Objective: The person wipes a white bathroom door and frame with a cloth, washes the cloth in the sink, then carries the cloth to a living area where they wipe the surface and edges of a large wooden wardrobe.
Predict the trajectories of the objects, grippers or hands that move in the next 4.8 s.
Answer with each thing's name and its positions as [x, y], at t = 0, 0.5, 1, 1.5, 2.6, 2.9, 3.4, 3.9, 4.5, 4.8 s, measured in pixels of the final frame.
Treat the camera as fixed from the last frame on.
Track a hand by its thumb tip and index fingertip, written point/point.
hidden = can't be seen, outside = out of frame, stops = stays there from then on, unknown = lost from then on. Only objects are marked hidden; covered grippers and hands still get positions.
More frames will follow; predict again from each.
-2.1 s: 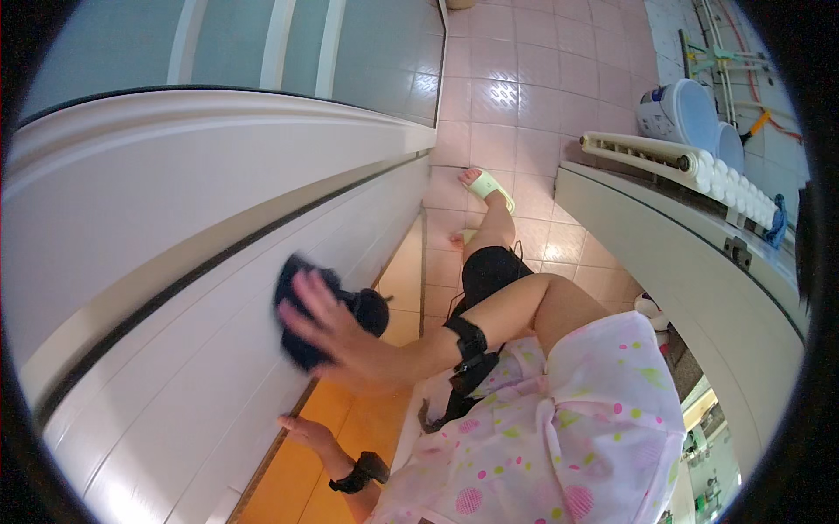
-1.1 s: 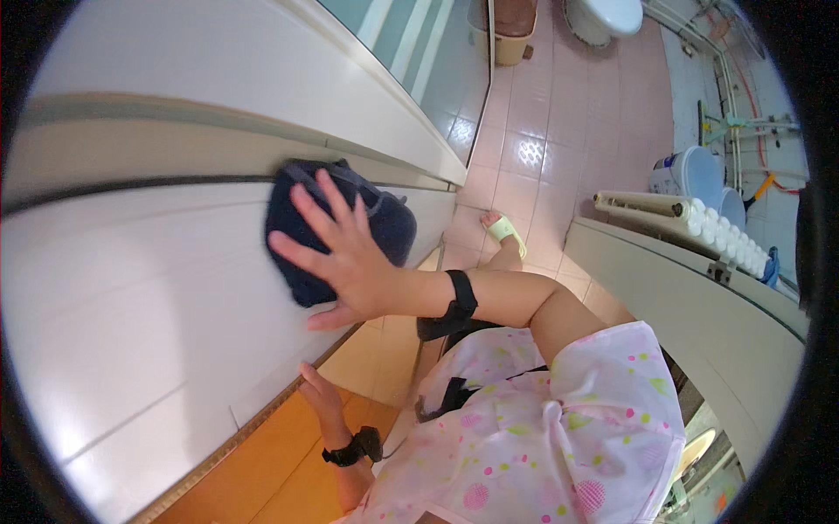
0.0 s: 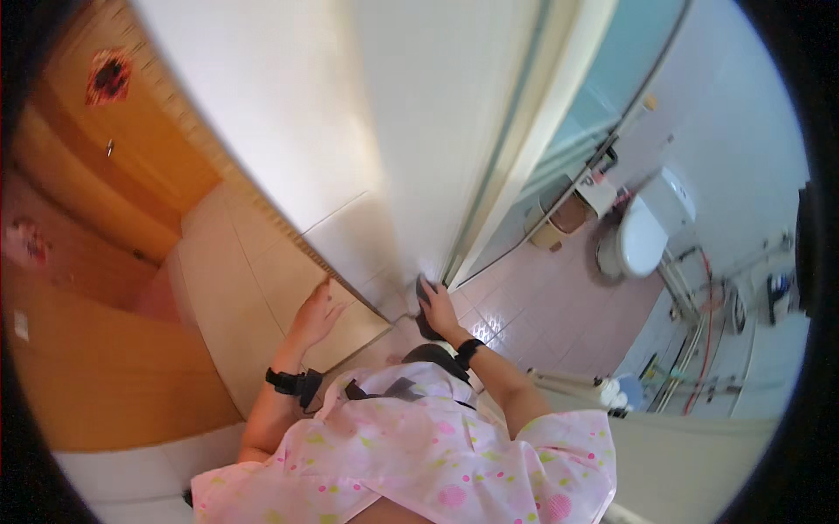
dark navy cleaning cloth: [426, 307] [431, 321] [361, 346] [355, 404] outside outside outside hidden hidden hidden
left hand: [333, 294]/[324, 284] [296, 386]/[283, 375] [327, 441]/[310, 432] [394, 512]/[381, 511] outside outside outside unknown
right hand: [420, 301]/[423, 278] [416, 311]/[415, 301] [354, 347]/[341, 347] [355, 410]/[342, 417] outside outside outside unknown

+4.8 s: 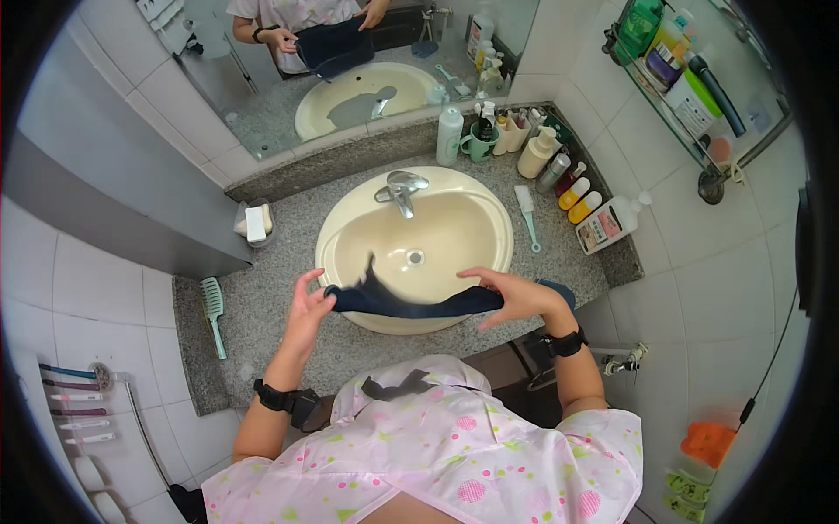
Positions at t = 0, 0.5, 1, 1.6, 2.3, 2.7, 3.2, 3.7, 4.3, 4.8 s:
dark navy cleaning cloth: [410, 303] [405, 262] [379, 261] [434, 204] [463, 186] [483, 247] [425, 241] [491, 269] [391, 329] [373, 259]
left hand: [332, 296]/[326, 274] [361, 289]/[363, 284] [380, 282]/[372, 255] [324, 281]/[329, 277] [326, 290]/[330, 286] [330, 296]/[335, 292] [324, 307]/[328, 304] [321, 310]/[326, 306] [285, 331]/[288, 327] [219, 375]/[222, 370]
right hand: [478, 317]/[466, 276] [440, 282]/[445, 274] [393, 272]/[379, 229] [447, 207]/[437, 187] [465, 207]/[457, 186] [487, 243]/[478, 227] [428, 241]/[418, 228] [492, 276]/[492, 263] [398, 336]/[377, 316] [374, 247]/[368, 226]

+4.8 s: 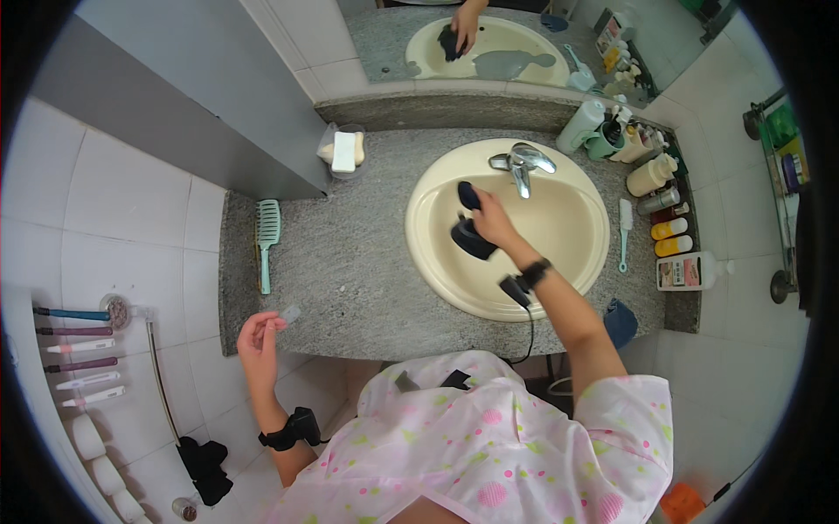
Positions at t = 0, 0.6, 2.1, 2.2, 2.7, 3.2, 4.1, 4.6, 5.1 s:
dark navy cleaning cloth: [471, 223] [540, 327] [477, 223] [476, 223] [488, 223] [516, 220] [517, 229] [509, 224] [515, 222]
left hand: [270, 321]/[275, 315] [313, 268]/[321, 263] [476, 230]/[474, 212] [474, 231]/[474, 213] [485, 232]/[482, 212] [495, 223]/[494, 210] [507, 231]/[508, 222] [474, 219]/[464, 215] [474, 211]/[468, 210]
right hand: [476, 211]/[475, 186] [540, 321]/[530, 312] [506, 261]/[500, 237] [507, 261]/[501, 239] [500, 237]/[501, 218] [529, 223]/[538, 214] [523, 226]/[517, 219] [540, 225]/[545, 223] [550, 211]/[550, 216]

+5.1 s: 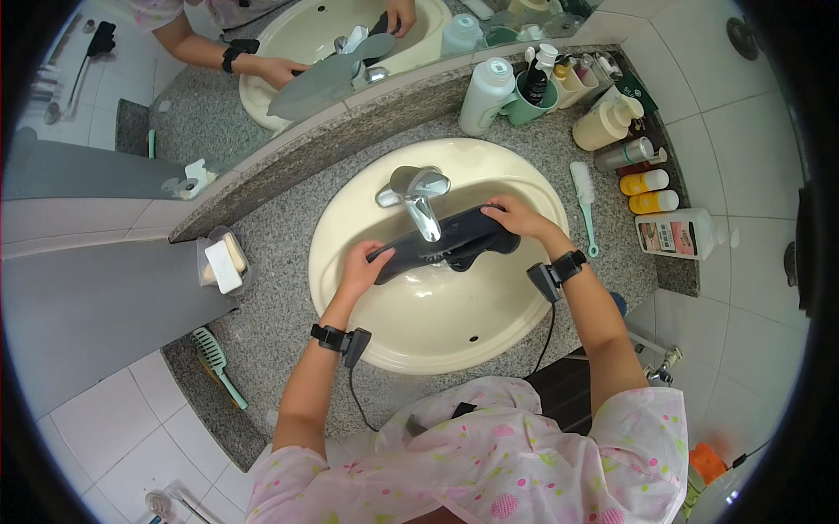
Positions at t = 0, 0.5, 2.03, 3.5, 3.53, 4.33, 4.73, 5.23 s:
dark navy cleaning cloth: [443, 242] [443, 240] [429, 250] [407, 257] [406, 257] [428, 285] [433, 300] [427, 283]
left hand: [389, 252]/[383, 249] [388, 249]/[385, 242] [418, 259]/[416, 243] [396, 275]/[401, 256] [396, 277]/[400, 258] [439, 309]/[426, 259] [417, 296]/[417, 286] [412, 283]/[416, 277]
right hand: [482, 213]/[485, 214] [492, 207]/[495, 213] [462, 244]/[461, 217] [496, 216]/[474, 184] [492, 226]/[472, 193] [441, 293]/[435, 269] [461, 296]/[437, 283] [431, 311]/[431, 300]

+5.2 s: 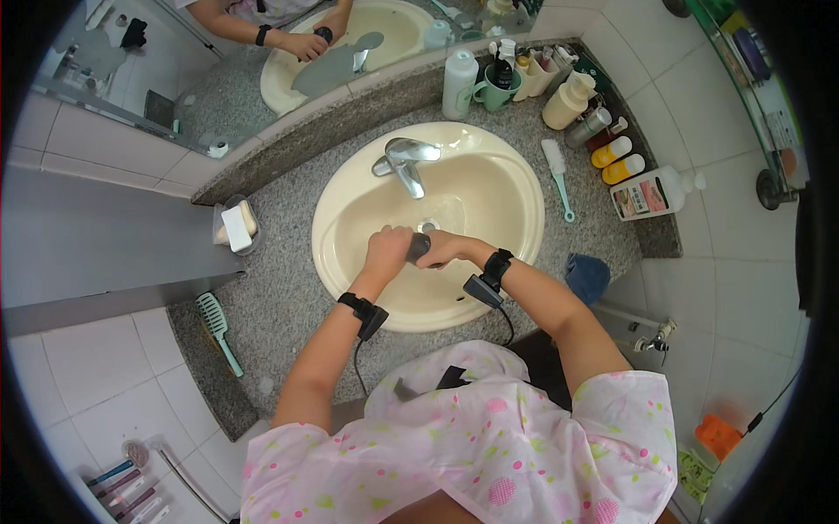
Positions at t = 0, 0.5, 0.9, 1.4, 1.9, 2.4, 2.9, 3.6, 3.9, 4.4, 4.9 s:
dark navy cleaning cloth: [417, 246] [415, 250] [431, 272] [420, 267] [417, 279] [445, 290] [470, 389] outside outside outside outside
left hand: [404, 248]/[407, 241] [410, 260]/[409, 253] [409, 262]/[412, 255] [415, 273]/[412, 272] [417, 296]/[411, 271] [369, 295]/[367, 272] [428, 380]/[438, 354] [477, 520]/[507, 516] outside outside outside
right hand: [419, 270]/[421, 263] [427, 257]/[424, 243] [427, 286]/[420, 277] [430, 278]/[434, 269] [435, 288]/[429, 258] [455, 311]/[463, 285] [457, 407]/[490, 389] outside outside outside outside

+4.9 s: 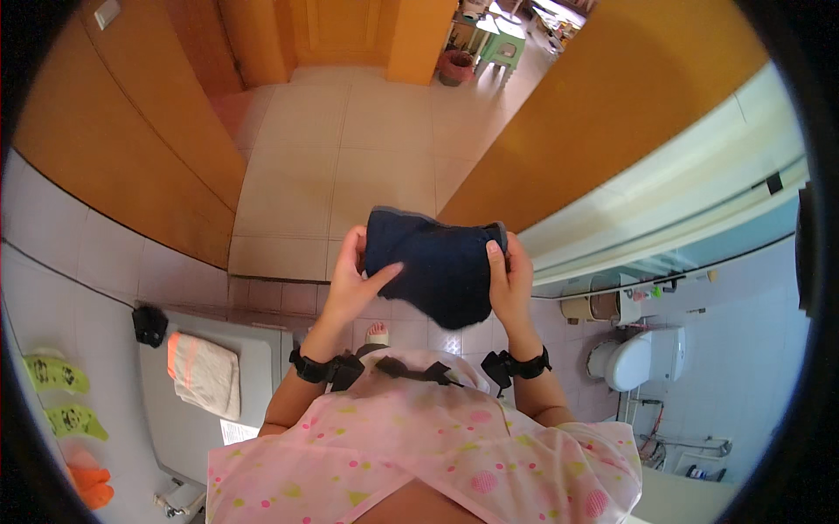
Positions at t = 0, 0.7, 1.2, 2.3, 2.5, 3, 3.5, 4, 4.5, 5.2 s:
dark navy cleaning cloth: [435, 266] [386, 120] [405, 63] [464, 88] [467, 111] [403, 218] [367, 303] [345, 352] [418, 462] [470, 495]
left hand: [395, 264]/[381, 237] [305, 147]/[302, 137] [325, 70]/[322, 63] [439, 55]/[446, 58] [439, 71]/[449, 74] [416, 213]/[420, 227] [386, 288]/[387, 325] [509, 403]/[521, 411] [689, 368]/[690, 374] [709, 461]/[706, 464]
right hand: [493, 242]/[490, 242] [456, 87]/[453, 86] [473, 58]/[471, 57] [481, 128]/[484, 130] [485, 143]/[488, 151] [391, 180]/[417, 191] [336, 323]/[359, 320] [332, 366]/[327, 373] [409, 475]/[410, 483] [469, 499]/[453, 508]

